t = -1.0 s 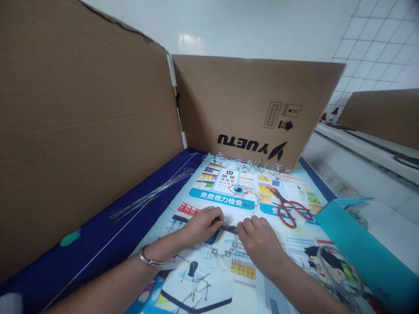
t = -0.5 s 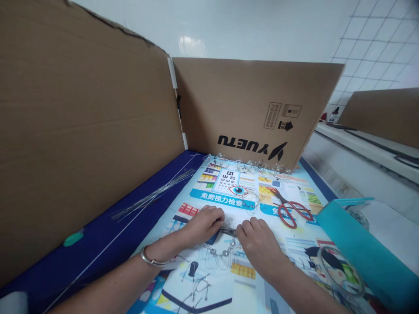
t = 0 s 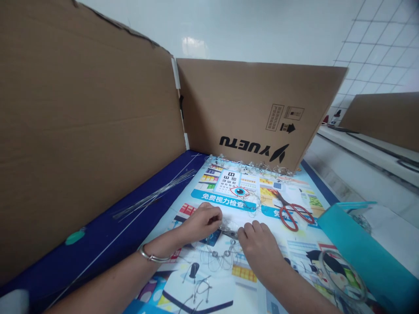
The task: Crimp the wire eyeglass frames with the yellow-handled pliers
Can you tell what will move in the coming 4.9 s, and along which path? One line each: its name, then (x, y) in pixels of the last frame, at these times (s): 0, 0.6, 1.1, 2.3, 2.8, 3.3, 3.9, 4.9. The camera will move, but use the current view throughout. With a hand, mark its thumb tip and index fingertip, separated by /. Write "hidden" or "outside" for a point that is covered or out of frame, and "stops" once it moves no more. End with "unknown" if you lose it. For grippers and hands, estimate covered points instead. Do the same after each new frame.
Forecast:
yellow-handled pliers: (234, 235) (240, 230) (237, 234) (241, 231) (238, 235) stops
right hand: (248, 238)/(243, 236) (253, 232)/(248, 234) (250, 238)/(247, 238) (256, 234)/(251, 236) (254, 237)/(248, 238) stops

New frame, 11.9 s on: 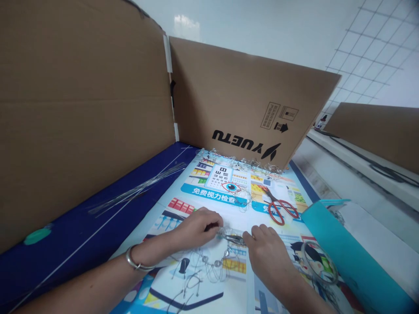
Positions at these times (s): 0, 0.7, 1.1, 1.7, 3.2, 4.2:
left hand: (216, 228)/(222, 229) (218, 232)/(223, 236) (217, 233)/(221, 239) (220, 235)/(231, 238) (214, 225)/(212, 232) (216, 225)/(214, 230)

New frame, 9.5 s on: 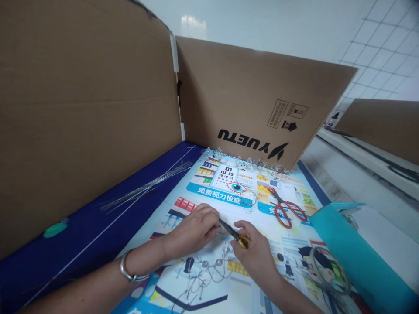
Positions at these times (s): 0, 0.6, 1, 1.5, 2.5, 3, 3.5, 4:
left hand: (218, 226)/(218, 230) (217, 227)/(216, 232) (216, 229)/(216, 233) (213, 231)/(216, 235) stops
right hand: (236, 241)/(235, 228) (240, 242)/(235, 237) (243, 245)/(239, 240) (243, 245)/(238, 241) (243, 243)/(238, 241) (243, 245)/(239, 243) (245, 245)/(239, 246) (247, 244)/(243, 248)

